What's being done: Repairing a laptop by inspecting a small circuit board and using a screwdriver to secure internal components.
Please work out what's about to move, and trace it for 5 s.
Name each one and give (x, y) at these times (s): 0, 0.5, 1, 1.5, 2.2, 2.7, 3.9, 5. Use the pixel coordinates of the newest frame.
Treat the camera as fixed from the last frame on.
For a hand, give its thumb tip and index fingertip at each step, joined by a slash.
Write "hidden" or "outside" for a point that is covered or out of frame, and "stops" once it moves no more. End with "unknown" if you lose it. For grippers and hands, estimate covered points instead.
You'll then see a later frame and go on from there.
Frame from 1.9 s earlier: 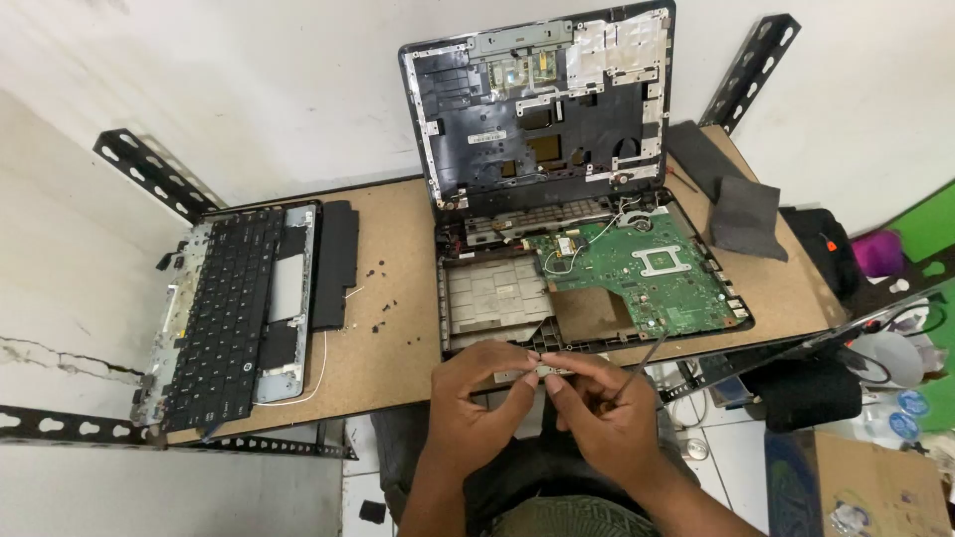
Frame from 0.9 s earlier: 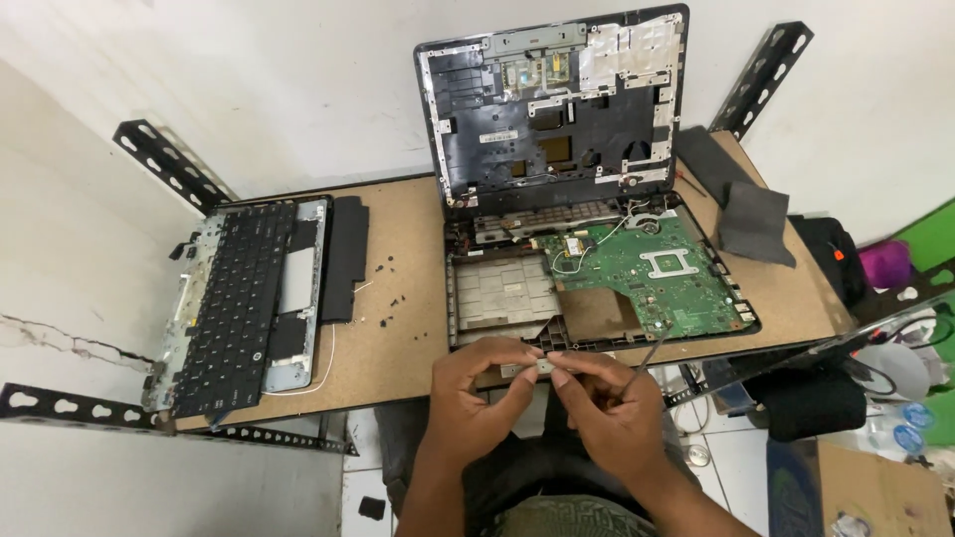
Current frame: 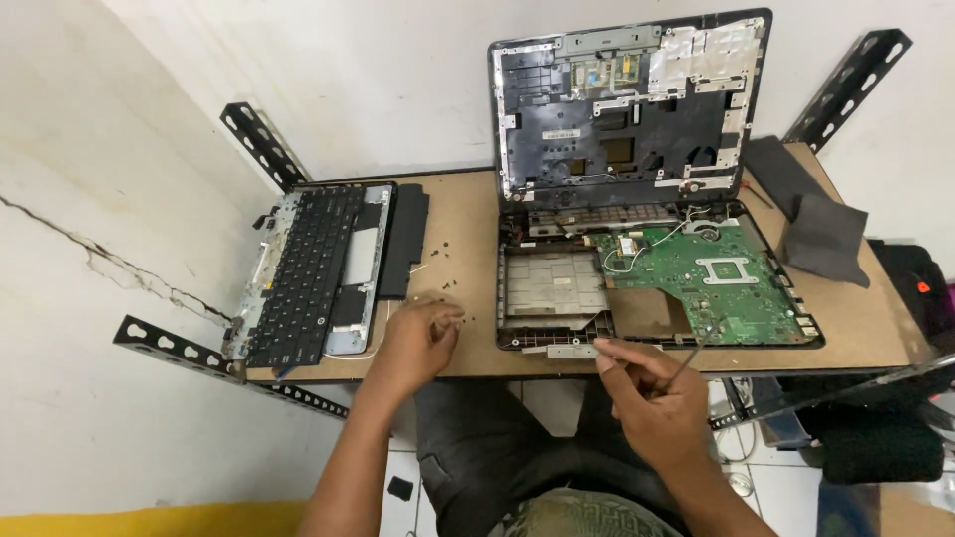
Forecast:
small circuit board with metal bracket: (573, 352) (573, 354) (573, 353) hidden hidden (576, 354) (593, 352) (624, 348)
thin dark metal tool: (683, 367) (695, 358) (696, 361) (699, 357) (711, 356) (699, 361) (698, 355) (789, 217)
left hand: (453, 327)/(465, 315) (462, 324)/(467, 334) (481, 309)/(485, 309) (727, 312)/(715, 298) (726, 325)/(733, 310) (738, 324)/(752, 314) (587, 354)/(590, 354) (582, 351)/(582, 357)
right hand: (603, 367)/(598, 348) (603, 365)/(600, 347) (602, 366)/(597, 344) (602, 363)/(593, 356) (607, 363)/(595, 350) (602, 363)/(596, 351) (602, 362)/(595, 340) (792, 257)/(772, 252)

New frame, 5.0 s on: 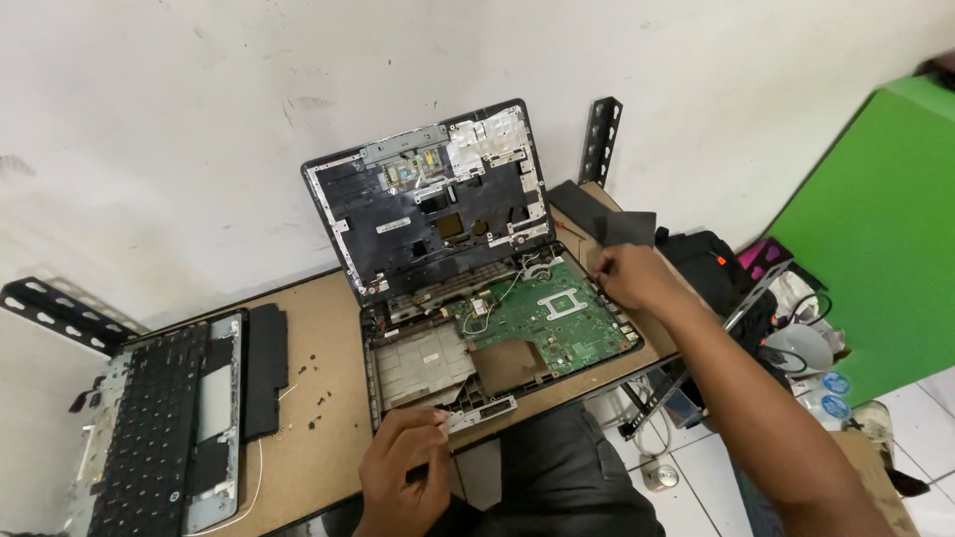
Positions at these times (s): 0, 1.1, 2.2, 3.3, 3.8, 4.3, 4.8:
small circuit board with metal bracket: (480, 413) (476, 413) (434, 432) (426, 436) stops
thin dark metal tool: (582, 252) hidden (541, 264) stops
red-handled screwdriver: (567, 227) (583, 200) (482, 465) (460, 466) (469, 469) stops
left hand: (444, 431)/(445, 437) (439, 432)/(444, 441) (424, 420)/(413, 417) (422, 423)/(415, 398) (420, 437)/(416, 415) (418, 435)/(416, 416) (417, 436)/(413, 407)
right hand: (606, 277)/(592, 276) (580, 230)/(577, 226) (454, 449)/(445, 432) (444, 461)/(450, 447) (445, 467)/(449, 456) stops

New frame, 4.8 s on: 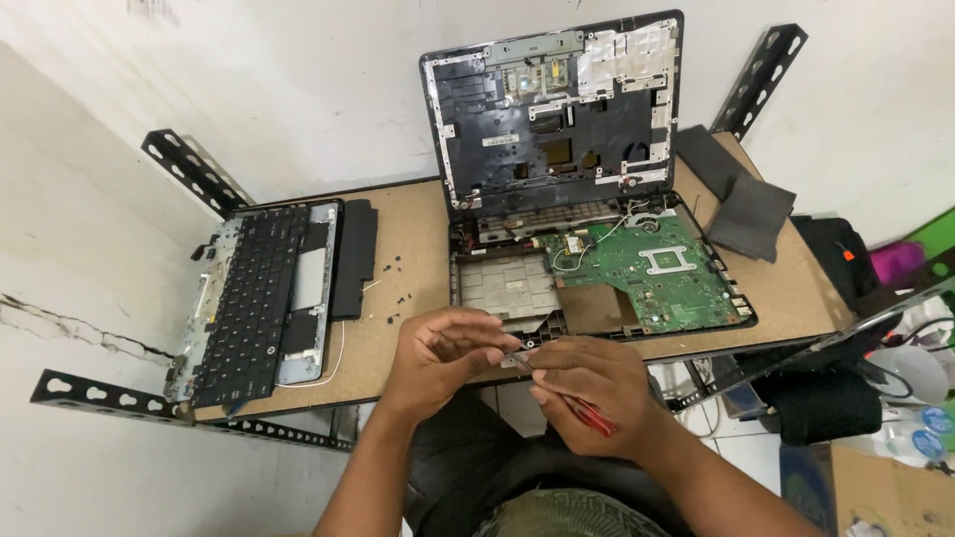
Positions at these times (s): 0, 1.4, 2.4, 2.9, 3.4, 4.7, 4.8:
small circuit board with metal bracket: (516, 359) (518, 375) (507, 380) (507, 381) (505, 379) (528, 368) (529, 367)
left hand: (502, 356)/(502, 327) (488, 403)/(502, 353) (501, 361)/(516, 343) (522, 360)/(509, 349) (503, 344)/(515, 345) (506, 379)/(509, 371) (513, 379)/(513, 372)
right hand: (530, 391)/(539, 383) (542, 402)/(538, 385) (537, 402)/(538, 386) (536, 398)/(539, 382) (534, 395)/(538, 382) (555, 378)/(559, 363) (558, 376)/(562, 363)

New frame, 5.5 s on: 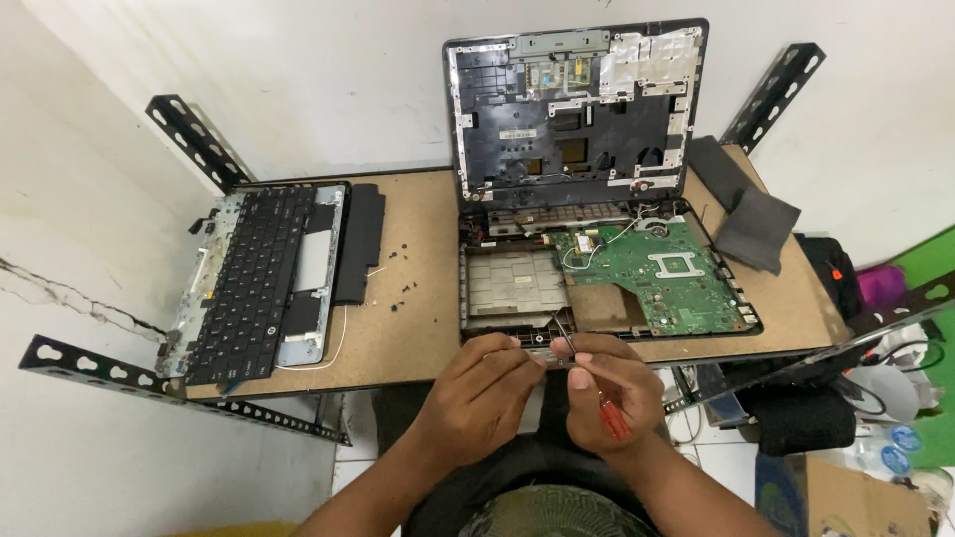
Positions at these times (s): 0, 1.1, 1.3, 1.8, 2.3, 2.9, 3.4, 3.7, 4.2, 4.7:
red-handled screwdriver: (598, 392) (594, 392) (595, 393) (611, 390) (640, 393) (628, 388) (621, 382) (614, 379) (590, 349) (581, 342)
right hand: (578, 371)/(585, 361) (576, 370)/(580, 359) (574, 369)/(580, 359) (594, 365)/(592, 352) (614, 364)/(616, 363) (588, 369)/(587, 378) (581, 364)/(583, 378) (578, 362)/(573, 377) (555, 346)/(551, 352) (547, 368)/(552, 367)

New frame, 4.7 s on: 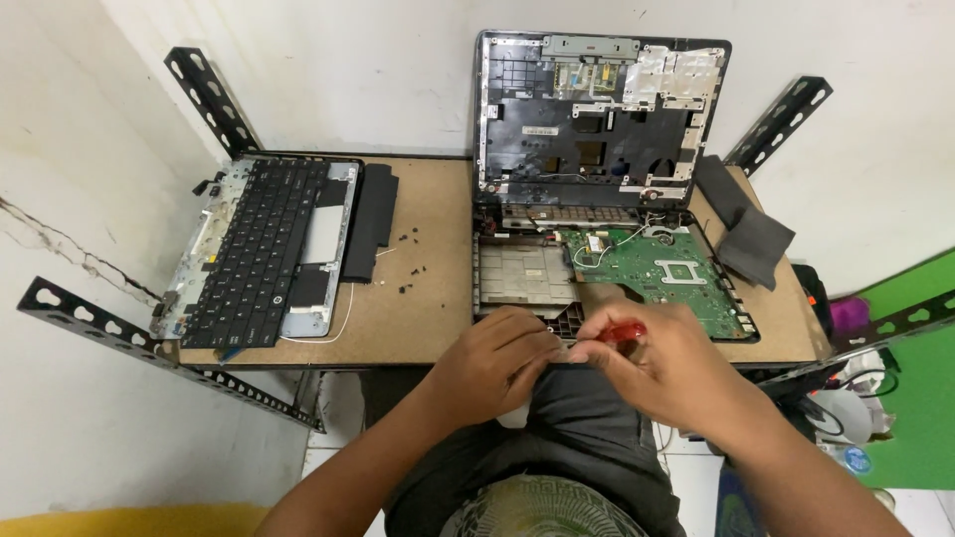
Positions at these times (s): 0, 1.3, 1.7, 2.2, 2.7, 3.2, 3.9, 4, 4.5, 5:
red-handled screwdriver: (612, 334) (603, 327) (606, 329) (604, 351) (598, 349) (599, 336) (613, 352) (610, 350) (616, 341) (603, 355)
right hand: (576, 357)/(580, 357) (597, 345)/(571, 333) (598, 336)/(566, 332) (571, 359)/(571, 336) (606, 361)/(604, 321) (576, 343)/(591, 313) (610, 346)/(602, 328) (600, 351)/(603, 326) (594, 343)/(607, 314) (600, 350)/(595, 332)

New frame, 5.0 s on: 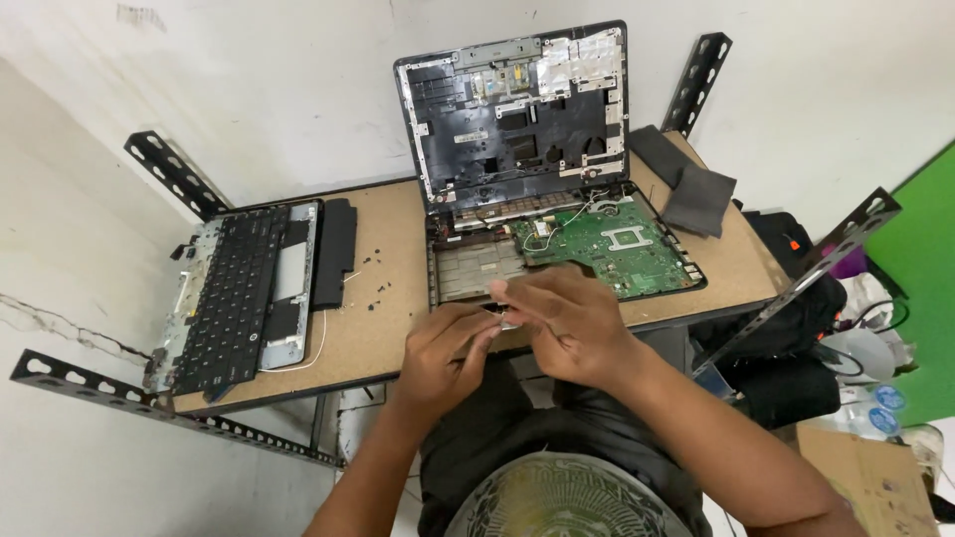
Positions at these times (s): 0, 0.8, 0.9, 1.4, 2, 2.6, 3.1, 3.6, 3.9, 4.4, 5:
red-handled screwdriver: (515, 312) (518, 312) (514, 312) (519, 302) (532, 301) (529, 304) (564, 307) (554, 274) (537, 280) (531, 284) (524, 295)
right hand: (515, 309)/(500, 291) (514, 312)/(502, 286) (527, 308)/(499, 297) (497, 317)/(505, 304) (500, 317)/(527, 301) (507, 315)/(511, 305) (491, 304)/(544, 315) (574, 263)/(539, 274) (546, 282)/(522, 274) (538, 290)/(520, 279) (530, 299)/(509, 293)

